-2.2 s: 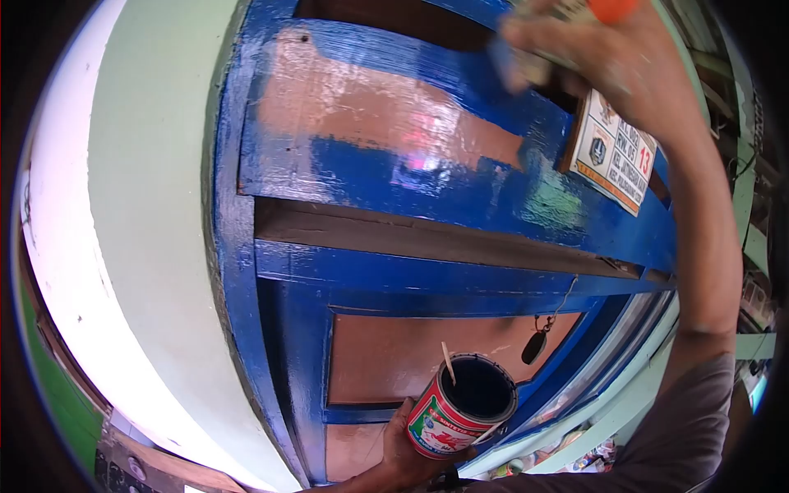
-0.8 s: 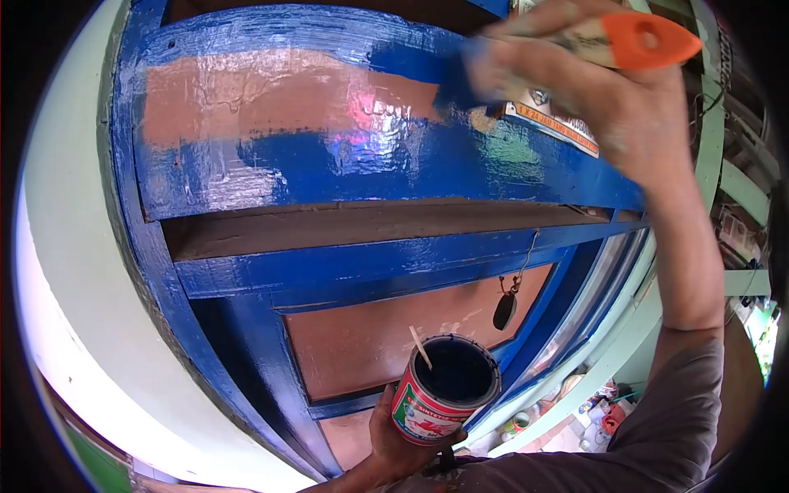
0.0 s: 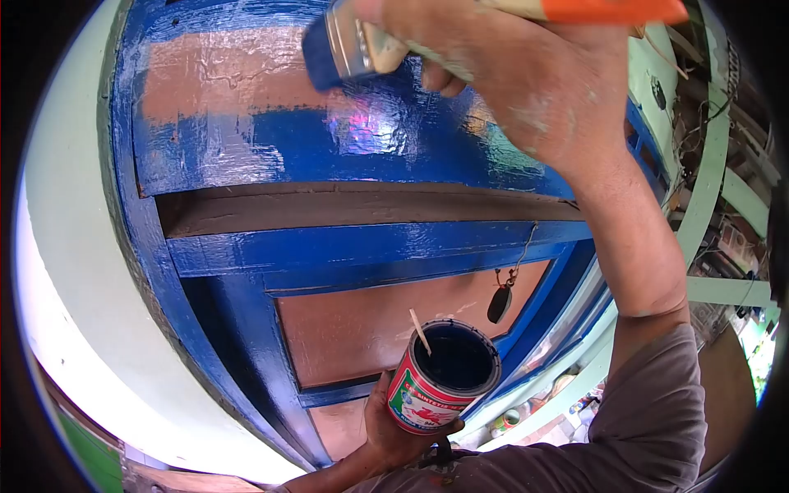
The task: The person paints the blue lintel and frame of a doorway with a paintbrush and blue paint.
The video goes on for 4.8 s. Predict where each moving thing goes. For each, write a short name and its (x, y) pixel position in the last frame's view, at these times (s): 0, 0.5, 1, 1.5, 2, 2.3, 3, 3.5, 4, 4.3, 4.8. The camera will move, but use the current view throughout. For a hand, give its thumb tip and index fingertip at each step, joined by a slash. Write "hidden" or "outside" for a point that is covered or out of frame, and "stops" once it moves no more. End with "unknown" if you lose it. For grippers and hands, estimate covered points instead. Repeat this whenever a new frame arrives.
orange-handled paintbrush: (450, 22) (336, 20) (453, 20) outside outside (120, 76) (130, 60) (145, 51) (126, 48) hidden (129, 10)
red and green paint can with stir stick: (443, 376) (439, 379) (434, 379) (436, 380) (436, 381) (433, 386) (432, 383) (432, 384) (430, 387) (424, 384) (420, 395)
left hand: (385, 373)/(434, 368) (379, 376)/(430, 370) (368, 377)/(423, 370) (379, 375)/(426, 370) (374, 375)/(429, 373) (367, 383)/(424, 377) (366, 382)/(426, 380) (365, 383)/(424, 380) (366, 387)/(420, 375) (359, 390)/(417, 381) (400, 426)/(408, 373)
right hand: (397, 36)/(403, 25) (249, 47)/(254, 27) (367, 55)/(358, 40) outside outside (115, 21)/(130, 19) (112, 73)/(131, 75) (118, 106)/(128, 102) (92, 113)/(108, 107) outside unknown

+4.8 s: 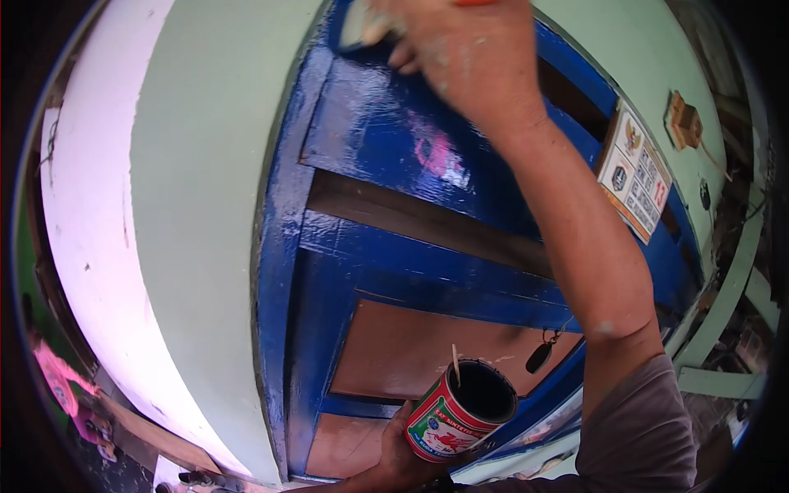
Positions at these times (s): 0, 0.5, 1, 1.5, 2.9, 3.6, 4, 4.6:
orange-handled paintbrush: (376, 17) (588, 157) (626, 292) (654, 308) (654, 340) (654, 340) (641, 361) (607, 362)
red and green paint can with stir stick: (460, 410) (468, 413) (460, 406) (463, 406) (472, 411) (478, 417) (473, 415) (464, 411)
left hand: (437, 432)/(453, 392) (420, 396)/(463, 404) (431, 392)/(477, 390) (447, 395)/(484, 396) (470, 397)/(495, 401) (477, 401)/(499, 407) (471, 400)/(494, 406) (457, 398)/(483, 402)
right hand: (373, 6)/(388, 11) (560, 154)/(560, 159) (614, 283)/(614, 274) (648, 302)/(650, 298) (657, 337)/(653, 335) (654, 342)/(651, 338) (643, 357)/(639, 353) (608, 354)/(611, 350)

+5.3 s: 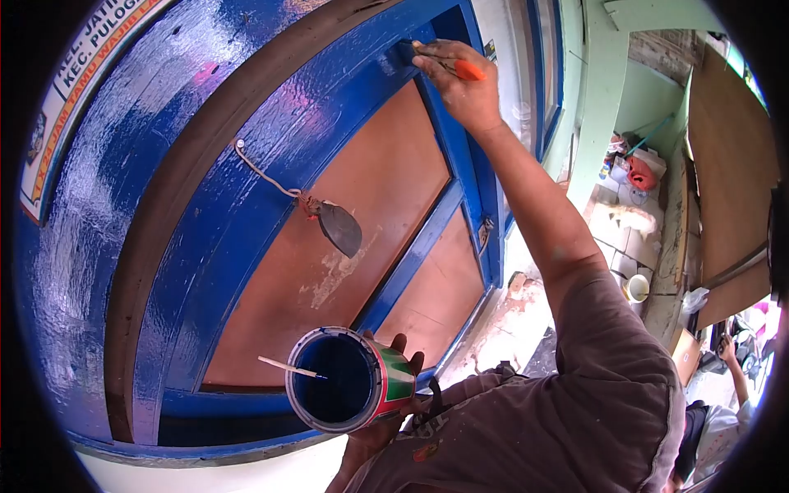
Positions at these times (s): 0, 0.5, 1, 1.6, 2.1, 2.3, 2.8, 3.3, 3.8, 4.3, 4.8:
orange-handled paintbrush: (441, 60) (424, 96) (510, 21) (526, 14) (533, 146) (542, 101) (530, 180) (522, 171) (526, 181) (539, 195) (535, 228)
red and green paint can with stir stick: (348, 380) (340, 389) (342, 381) (348, 385) (359, 381) (363, 377) (384, 364) (399, 349) (412, 337) (427, 329) (447, 343)
left hand: (326, 384)/(361, 341) (316, 393)/(348, 353) (320, 401)/(351, 360) (330, 385)/(362, 345) (345, 364)/(378, 328) (351, 357)/(387, 322) (376, 336)/(408, 309) unknown
right hand: (414, 64)/(420, 54) (409, 93)/(416, 86) (492, 15)/(495, 10) outside/(508, 2) (530, 131)/(529, 130) (546, 94)/(541, 93) (533, 166)/(532, 166) (528, 164)/(525, 163) (530, 174)/(527, 173) (529, 185)/(526, 182) (535, 225)/(535, 223)

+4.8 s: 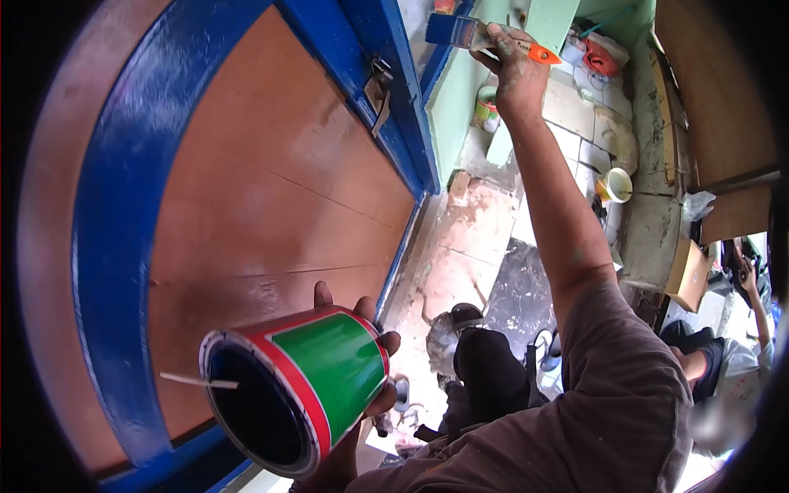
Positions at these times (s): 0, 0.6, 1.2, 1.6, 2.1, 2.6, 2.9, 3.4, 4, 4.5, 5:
orange-handled paintbrush: (493, 41) (425, 357) (372, 474) (387, 471) outside outside hidden outside hidden hidden hidden
red and green paint can with stir stick: (295, 387) (362, 454) (377, 472) (393, 479) outside outside outside outside outside outside outside
left hand: (280, 339)/(325, 285) (340, 460)/(367, 437) (344, 479)/(370, 458) (350, 477)/(380, 472) outside outside outside outside outside outside outside
right hand: (492, 29)/(491, 32) (418, 360)/(417, 342) (378, 485)/(367, 464) (389, 481)/(384, 463) outside outside unknown

